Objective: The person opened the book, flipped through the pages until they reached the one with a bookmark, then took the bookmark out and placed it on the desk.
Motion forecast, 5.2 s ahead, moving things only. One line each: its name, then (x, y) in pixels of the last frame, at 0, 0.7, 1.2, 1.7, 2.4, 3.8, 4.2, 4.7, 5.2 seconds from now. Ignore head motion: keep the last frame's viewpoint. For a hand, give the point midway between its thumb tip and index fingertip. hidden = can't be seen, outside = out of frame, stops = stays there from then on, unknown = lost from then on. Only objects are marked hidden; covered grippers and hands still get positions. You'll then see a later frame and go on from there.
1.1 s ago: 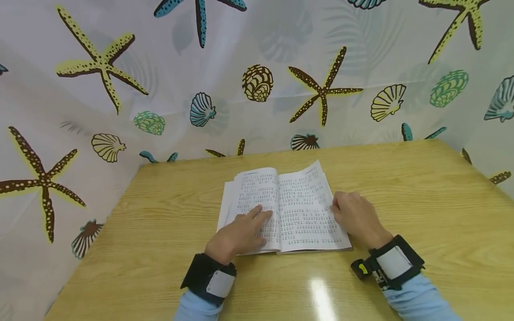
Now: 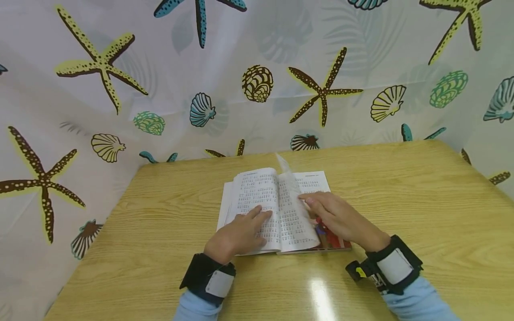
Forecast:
left hand: (269, 224) (249, 176) (271, 225) (271, 228) (270, 230) (253, 192) (270, 207) (270, 223) (270, 223)
right hand: (302, 202) (277, 238) (286, 229) (321, 213) (327, 220) (276, 239) (276, 239) (314, 215) (329, 214)

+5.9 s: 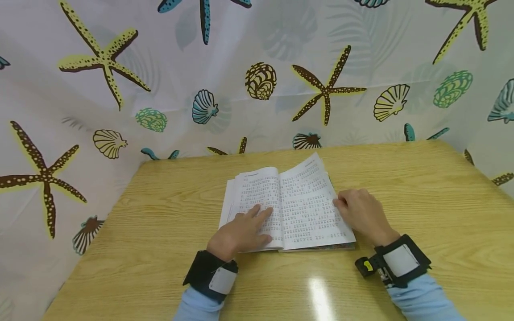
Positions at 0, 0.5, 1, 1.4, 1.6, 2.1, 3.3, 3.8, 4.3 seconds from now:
left hand: (271, 222) (272, 221) (267, 218) (260, 182) (275, 215) (274, 224) (273, 225) unknown
right hand: (335, 202) (316, 200) (279, 236) (281, 235) (281, 235) (300, 223) (333, 219) (337, 202) (335, 199)

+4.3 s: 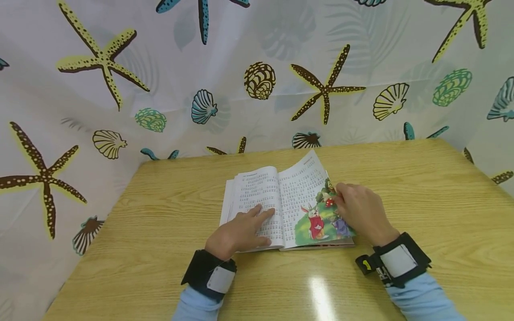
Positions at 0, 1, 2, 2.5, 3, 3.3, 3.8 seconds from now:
right hand: (335, 198) (282, 232) (285, 228) (322, 211) (331, 211) (331, 207) (333, 198)

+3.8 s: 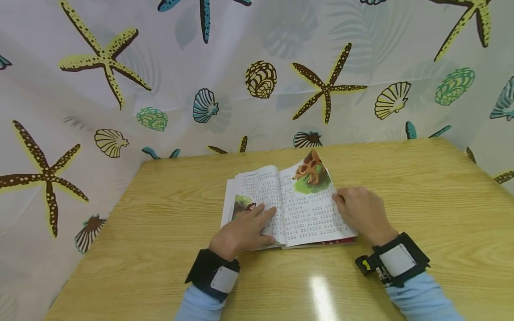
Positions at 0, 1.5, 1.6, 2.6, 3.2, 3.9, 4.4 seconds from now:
right hand: (334, 197) (337, 199) (336, 196) (288, 227) (289, 226) (330, 210) (333, 208)

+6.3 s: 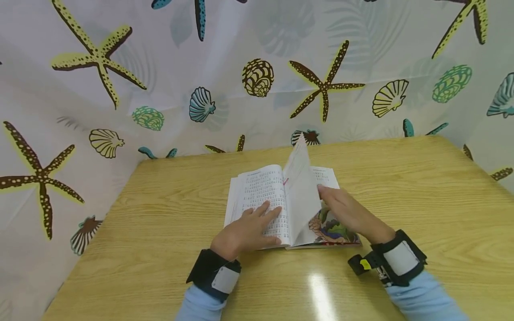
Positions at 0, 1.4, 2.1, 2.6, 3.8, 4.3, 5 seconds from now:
right hand: (308, 192) (287, 225) (327, 208) (335, 212) (323, 191) (288, 219) (292, 219)

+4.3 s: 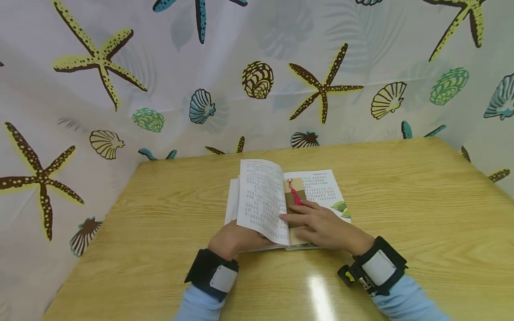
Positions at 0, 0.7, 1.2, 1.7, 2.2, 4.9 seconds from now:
tan bookmark with red tassel: (298, 210) (298, 210) (298, 210) (298, 210) (298, 210) (373, 202)
left hand: (280, 223) (258, 178) (280, 224) stops
right hand: (287, 220) (291, 219) (291, 216) (319, 212) (319, 211) (356, 197)

